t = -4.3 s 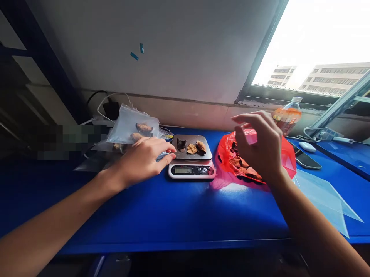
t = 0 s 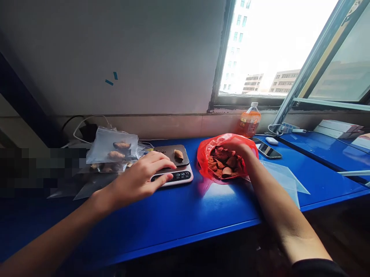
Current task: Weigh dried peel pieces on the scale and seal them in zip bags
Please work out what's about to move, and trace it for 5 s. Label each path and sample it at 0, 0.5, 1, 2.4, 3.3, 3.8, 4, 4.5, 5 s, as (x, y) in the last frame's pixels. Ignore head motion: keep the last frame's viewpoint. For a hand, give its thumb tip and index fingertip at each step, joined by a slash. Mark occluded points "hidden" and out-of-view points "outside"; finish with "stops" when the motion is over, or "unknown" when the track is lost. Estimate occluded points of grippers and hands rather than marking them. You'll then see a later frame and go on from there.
clear zip bag: (284, 177) (284, 177) (284, 177) (284, 177) (284, 177) (284, 177) (284, 175) (250, 182) (185, 195)
left hand: (172, 175)/(175, 171) (171, 182)/(176, 179) (173, 189)/(179, 187) (145, 161)/(148, 160) (154, 167)/(157, 166) (152, 166)/(154, 166) (149, 163)/(153, 164) (151, 163)/(156, 166) (195, 231)/(191, 239)

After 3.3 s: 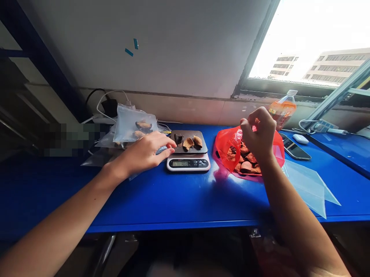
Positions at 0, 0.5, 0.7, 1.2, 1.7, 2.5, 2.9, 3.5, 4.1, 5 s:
clear zip bag: (312, 183) (312, 183) (311, 178) (275, 181) (211, 186) (213, 171) (227, 174) (170, 189) (169, 164) (167, 169)
left hand: (174, 150)/(175, 149) (171, 148)/(173, 149) (169, 145)/(172, 146) (171, 145)/(175, 148) (234, 230)/(221, 231) (196, 190)/(203, 203) (188, 182)/(204, 186) (193, 218)/(196, 157) (190, 179)/(174, 135) (188, 186)/(175, 141)
right hand: (245, 122)/(251, 127) (290, 161)/(289, 160) (272, 167)/(275, 164) unknown

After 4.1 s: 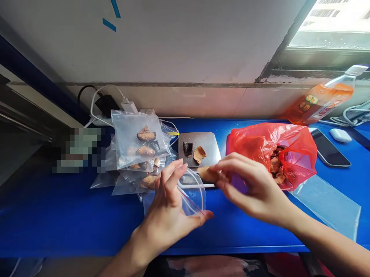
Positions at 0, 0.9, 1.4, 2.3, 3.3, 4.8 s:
clear zip bag: (182, 196) (180, 203) (179, 196) (211, 190) (241, 225) (187, 247)
dark dried peel piece: (188, 148) (188, 148) (192, 148) hidden (238, 223) (193, 268)
oblong brown peel piece: (208, 174) hidden hidden (200, 207) (250, 242) outside
curled tan peel piece: (199, 154) (201, 152) (203, 164) (209, 201) (253, 234) (211, 271)
left hand: (206, 208)/(187, 168) (204, 216)/(188, 177) (203, 212)/(180, 164) (221, 181)/(204, 127) (218, 183)/(225, 171) (145, 212)/(148, 207)
right hand: (221, 179)/(211, 172) (202, 150)/(197, 153) (192, 148)/(191, 144) (230, 173)/(233, 179) (231, 182)/(225, 171) (253, 190)/(231, 181)

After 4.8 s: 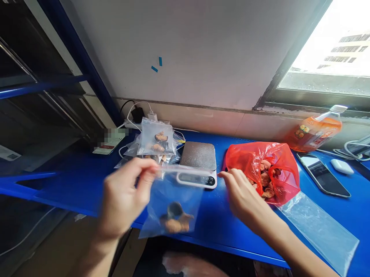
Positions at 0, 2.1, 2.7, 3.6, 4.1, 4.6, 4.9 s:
clear zip bag: (173, 203) (149, 139) stops
dark dried peel piece: (175, 210) (149, 137) stops
oblong brown peel piece: (173, 225) (146, 144) stops
curled tan peel piece: (186, 221) (157, 143) stops
left hand: (153, 173)/(155, 172) (198, 206)/(210, 210) (197, 195)/(210, 196) (193, 213)/(203, 214) (192, 216)/(201, 218) (199, 227)/(204, 229) (197, 226)/(203, 229)
right hand: (236, 191)/(218, 180) (269, 165)/(271, 168) unknown

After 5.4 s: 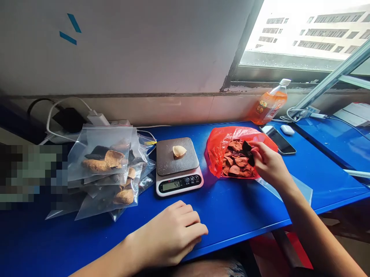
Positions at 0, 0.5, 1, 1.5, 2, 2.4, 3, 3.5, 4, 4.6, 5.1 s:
lobed brown peel piece: (247, 149) (203, 160) (183, 157) (180, 154) stops
left hand: (197, 236)/(204, 239) (197, 240)/(203, 238) (189, 232)/(192, 231) (192, 235)/(197, 234) (192, 237)/(197, 236) (192, 236)/(197, 234) (190, 218)/(199, 218) (168, 174)/(183, 173) (152, 163)/(159, 162) (181, 152)/(182, 150) (251, 186)/(254, 186)
right hand: (252, 152)/(246, 147) (214, 155)/(203, 158) (192, 156)/(184, 156) (244, 162)/(238, 158) (243, 152)/(240, 150) (230, 148)/(230, 153) (240, 145)/(240, 149) (231, 149)/(230, 154) (234, 143)/(236, 152) (239, 140)/(238, 143) (240, 138)/(240, 144)

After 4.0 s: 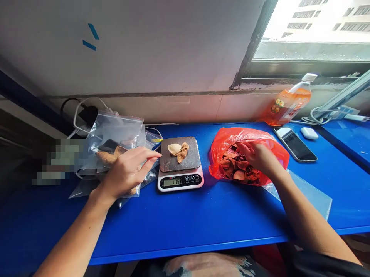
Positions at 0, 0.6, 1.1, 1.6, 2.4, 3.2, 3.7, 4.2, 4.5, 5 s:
left hand: (153, 160)/(160, 159) (181, 151)/(183, 149) (246, 194)/(251, 193) (241, 147)/(233, 147) (236, 254)/(261, 247) unknown
right hand: (239, 145)/(242, 155) (245, 142)/(244, 145) (245, 141)/(245, 146) (254, 136)/(249, 140) (245, 147)/(241, 145) (234, 157)/(229, 152) (236, 151)/(229, 153) (248, 146)/(239, 145) (234, 160)/(231, 158) (246, 143)/(246, 141)

